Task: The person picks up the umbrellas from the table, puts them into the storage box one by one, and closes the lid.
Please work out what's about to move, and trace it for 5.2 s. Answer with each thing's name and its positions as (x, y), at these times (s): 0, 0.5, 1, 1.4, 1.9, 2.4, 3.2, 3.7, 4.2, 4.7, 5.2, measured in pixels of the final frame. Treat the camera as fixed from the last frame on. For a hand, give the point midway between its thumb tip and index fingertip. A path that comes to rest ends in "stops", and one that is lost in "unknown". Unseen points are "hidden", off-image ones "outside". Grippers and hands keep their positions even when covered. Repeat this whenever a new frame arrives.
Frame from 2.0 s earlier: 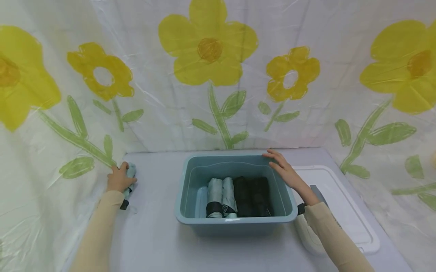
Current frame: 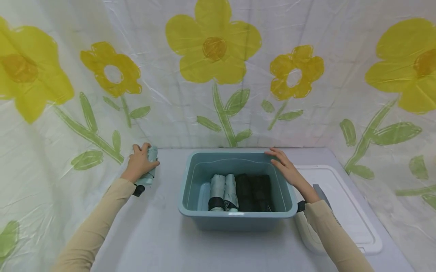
light blue folded umbrella: (148, 165) (155, 163) (163, 159) (171, 159) (182, 160) (195, 166) (203, 180) (205, 181) (205, 186) (204, 191) (204, 192)
left hand: (151, 154) (157, 150) (165, 147) (174, 146) (184, 147) (197, 151) (209, 163) (210, 167) (210, 174) (210, 178) (210, 180)

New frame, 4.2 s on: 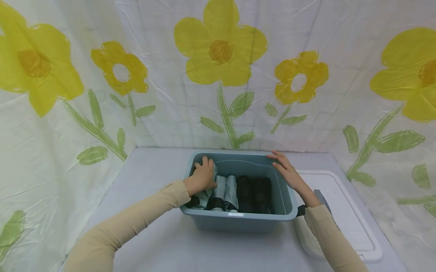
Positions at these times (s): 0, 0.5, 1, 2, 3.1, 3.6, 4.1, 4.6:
left hand: (212, 174) (212, 178) (212, 180) (213, 178) (199, 160) stops
right hand: (268, 159) (268, 160) (268, 159) (269, 159) (273, 160) (273, 160) (281, 159) (300, 170)

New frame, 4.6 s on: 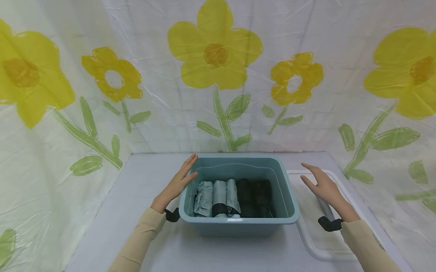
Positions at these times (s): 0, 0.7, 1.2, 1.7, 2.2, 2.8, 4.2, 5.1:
white box lid with gray handle: (328, 209) (328, 209) (328, 209) (327, 207) (329, 201) (331, 191) (329, 179) (316, 175)
right hand: (300, 171) (310, 191) (313, 198) (319, 199) (321, 192) (322, 182) (320, 170) (304, 166)

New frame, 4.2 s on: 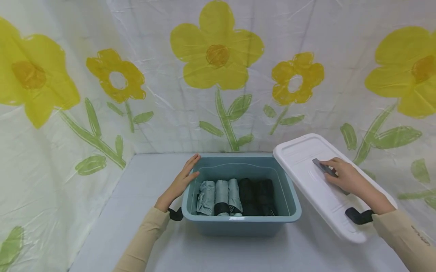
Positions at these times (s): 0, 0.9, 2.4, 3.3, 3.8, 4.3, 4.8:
white box lid with gray handle: (330, 178) (316, 174) (277, 176) (251, 181) (242, 182) (239, 183) (240, 185)
right hand: (321, 169) (305, 165) (266, 172) (239, 178) (230, 180) (239, 182) (275, 178)

